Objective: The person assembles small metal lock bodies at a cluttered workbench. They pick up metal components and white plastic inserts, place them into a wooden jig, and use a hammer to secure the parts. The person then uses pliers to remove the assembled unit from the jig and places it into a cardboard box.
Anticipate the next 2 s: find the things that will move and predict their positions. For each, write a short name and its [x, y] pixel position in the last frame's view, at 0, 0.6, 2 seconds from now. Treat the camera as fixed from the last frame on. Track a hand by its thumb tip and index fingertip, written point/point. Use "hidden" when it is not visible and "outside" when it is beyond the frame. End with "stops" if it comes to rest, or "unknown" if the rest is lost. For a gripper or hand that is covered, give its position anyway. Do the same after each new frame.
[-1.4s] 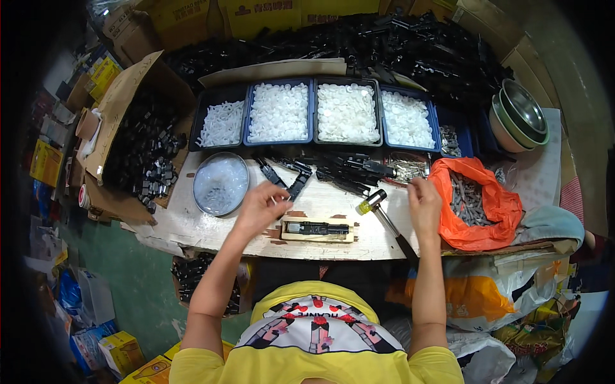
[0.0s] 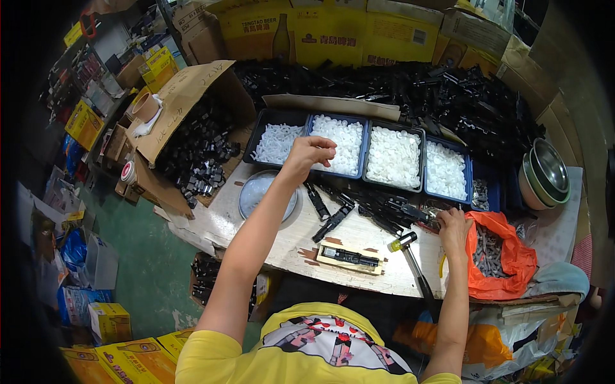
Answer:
left hand: [333, 153]/[334, 149] [347, 255]/[350, 246] [334, 253]/[338, 242]
right hand: [443, 221]/[439, 219] [366, 250]/[360, 244] [352, 254]/[351, 252]

